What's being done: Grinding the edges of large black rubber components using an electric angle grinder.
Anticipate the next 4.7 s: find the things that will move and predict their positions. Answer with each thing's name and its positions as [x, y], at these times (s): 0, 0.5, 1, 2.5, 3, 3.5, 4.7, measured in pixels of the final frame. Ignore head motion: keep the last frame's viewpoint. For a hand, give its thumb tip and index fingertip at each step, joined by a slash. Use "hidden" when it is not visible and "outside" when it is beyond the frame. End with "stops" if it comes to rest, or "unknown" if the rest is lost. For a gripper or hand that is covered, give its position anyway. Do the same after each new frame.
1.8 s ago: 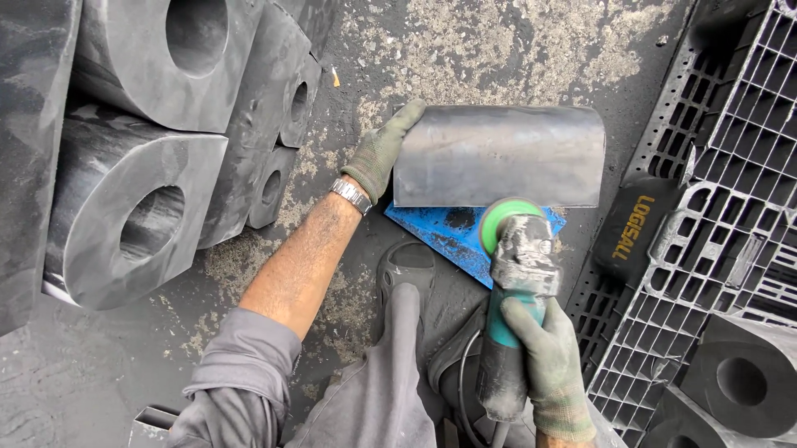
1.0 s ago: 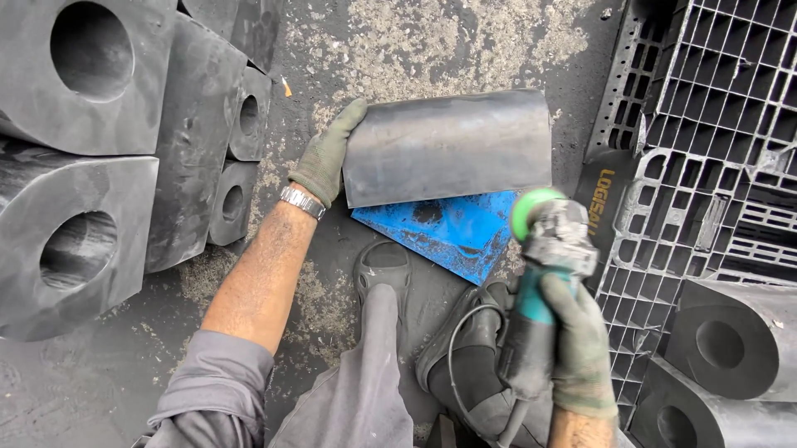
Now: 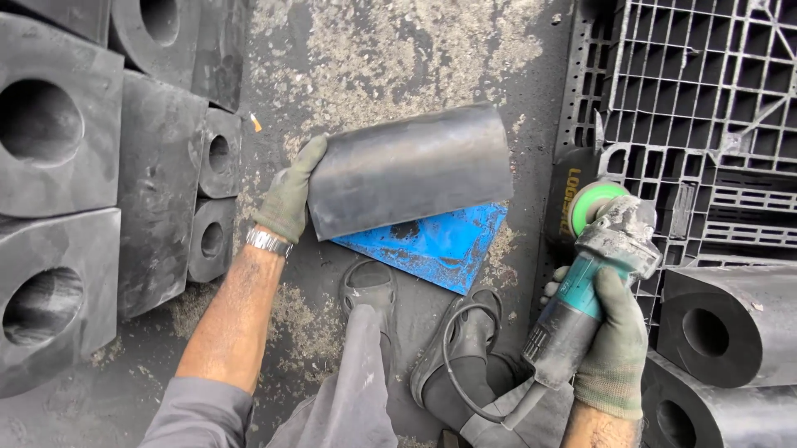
teal angle grinder with green disc: [585, 286] [588, 281] [586, 273] hidden [664, 210] stops
black D-shaped rubber block with bore: [410, 171] [389, 230] [338, 211] [430, 206] [426, 215] [405, 223] outside
blue rectangular plate: [423, 236] [423, 236] [423, 236] [423, 236] [423, 236] [423, 236] [417, 215]
left hand: [318, 143]/[334, 153] [334, 244]/[338, 236] [290, 172]/[295, 185] [308, 167]/[311, 184] [300, 178]/[304, 192] [290, 171]/[286, 195] [385, 142]/[385, 136]
right hand: [610, 271]/[580, 264] [615, 273]/[586, 261] [615, 283]/[597, 247] unknown

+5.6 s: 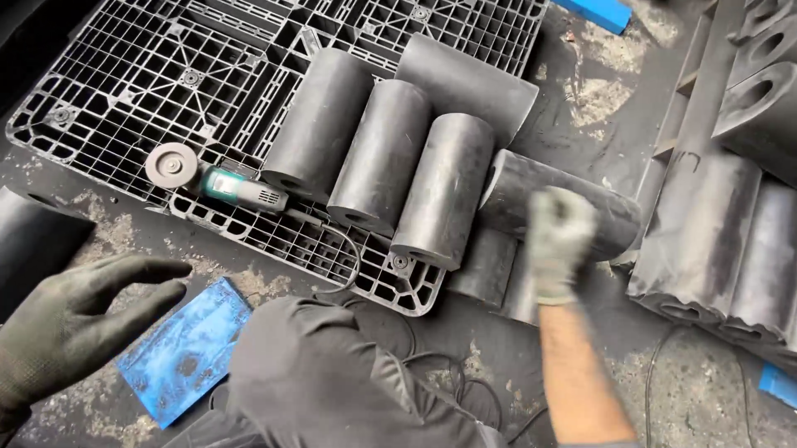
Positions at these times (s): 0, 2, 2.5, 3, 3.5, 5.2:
teal angle grinder with green disc: [222, 184] [222, 184] [222, 184] [222, 184] [222, 184] outside
black D-shaped rubber block with bore: [560, 207] [246, 208] [48, 386] [52, 419] outside outside
left hand: [179, 295]/[182, 267] [177, 282]/[212, 276] outside/[60, 426] [88, 415]/[108, 392] outside [68, 422]/[2, 431]

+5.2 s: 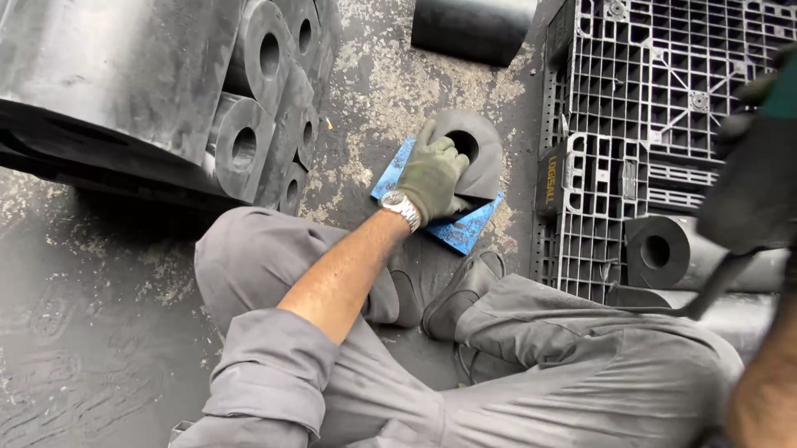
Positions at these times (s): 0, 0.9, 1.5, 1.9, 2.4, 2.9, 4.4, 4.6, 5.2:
teal angle grinder with green disc: [766, 143] [543, 253] [519, 263] [517, 261] [522, 263] [510, 261] [518, 270] [516, 270] [500, 264]
black D-shaped rubber block with bore: [461, 159] [447, 174] stops
left hand: [471, 208]/[457, 166] [541, 302]/[526, 289] [509, 290]/[519, 306] [510, 293]/[515, 311] [512, 291]/[521, 303] [506, 292]/[515, 300] [516, 290]/[520, 334] [512, 289]/[518, 331] [498, 282]/[514, 315]
right hand: outside/[735, 111] [543, 249]/[534, 238] [525, 260]/[512, 262] [522, 262]/[509, 260] [523, 260]/[510, 258] [514, 257]/[504, 257] [531, 256]/[503, 269] [526, 253]/[498, 267] [504, 244]/[486, 254]

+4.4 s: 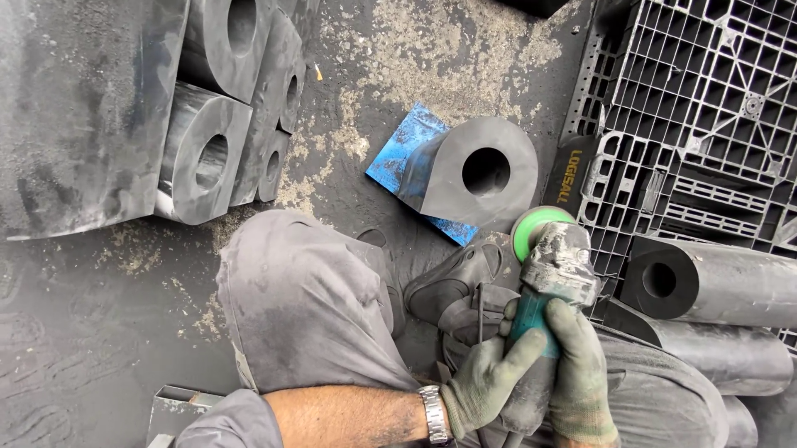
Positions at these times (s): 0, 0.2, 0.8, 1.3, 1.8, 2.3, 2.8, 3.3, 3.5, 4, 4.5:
teal angle grinder with green disc: [543, 314] [541, 312] [524, 303] [503, 285] [486, 264] [474, 248] [473, 248] [483, 268] [510, 289] [510, 289] [501, 288]
left hand: [537, 339]/[526, 374] [532, 334]/[525, 368] [517, 322]/[524, 352] [499, 310]/[516, 335] [481, 290]/[504, 303] [486, 291]/[506, 313] [482, 290]/[505, 311] [474, 290]/[499, 306] [493, 307]/[513, 320] [495, 311]/[512, 328] [498, 314]/[517, 333]
right hand: [564, 306]/[524, 303] [559, 301]/[519, 300] [536, 285]/[508, 283] [513, 274]/[489, 275] [495, 250]/[473, 254] [478, 235]/[455, 245] [474, 236]/[453, 244] [483, 254]/[464, 257] [509, 270]/[484, 274] [508, 275]/[485, 277] [499, 273]/[480, 272]

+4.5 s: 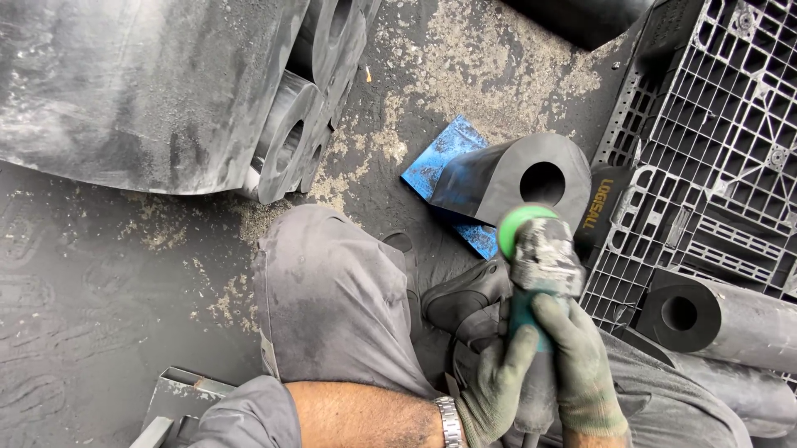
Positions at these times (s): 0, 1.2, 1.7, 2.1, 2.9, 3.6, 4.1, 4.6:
teal angle grinder with green disc: [539, 311] [549, 326] [562, 337] [562, 335] [564, 322] [525, 281] [605, 345] [609, 317]
black D-shaped rubber block with bore: [518, 184] [518, 184] [518, 184] [518, 184] [518, 184] [518, 184] [518, 184] [505, 195]
left hand: [534, 336]/[544, 356] [538, 343]/[540, 368] [545, 354]/[541, 383] [550, 353]/[545, 384] [544, 337]/[540, 365] [518, 305]/[528, 328] [595, 406]/[557, 377] [512, 191]/[489, 138]
right hand: [546, 297]/[521, 293] [561, 316]/[532, 309] [573, 322]/[539, 318] [579, 322]/[545, 316] [575, 306]/[539, 300] [535, 273]/[509, 273] [618, 349]/[590, 325] [594, 311]/[605, 300]

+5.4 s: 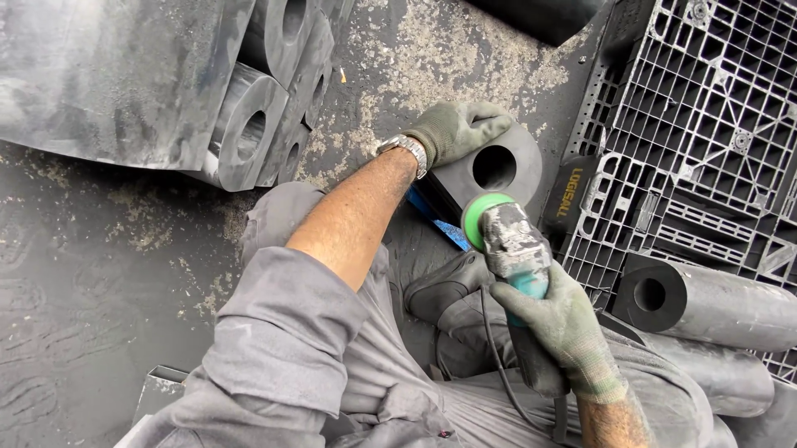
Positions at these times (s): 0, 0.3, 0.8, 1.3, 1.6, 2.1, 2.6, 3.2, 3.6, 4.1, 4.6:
teal angle grinder with green disc: [524, 280] [530, 276] [560, 259] [615, 239] [605, 251] [568, 276] [558, 276] [591, 248] [580, 252] [596, 253] [589, 250]
right hand: [496, 288]/[515, 269] [502, 285]/[520, 268] [532, 267]/[547, 248] [586, 251]/[607, 219] [578, 266]/[600, 226] [548, 293]/[564, 247] [537, 294]/[554, 252] [556, 265]/[575, 243] [549, 275]/[566, 244] [560, 273]/[580, 237] [558, 272]/[577, 239]

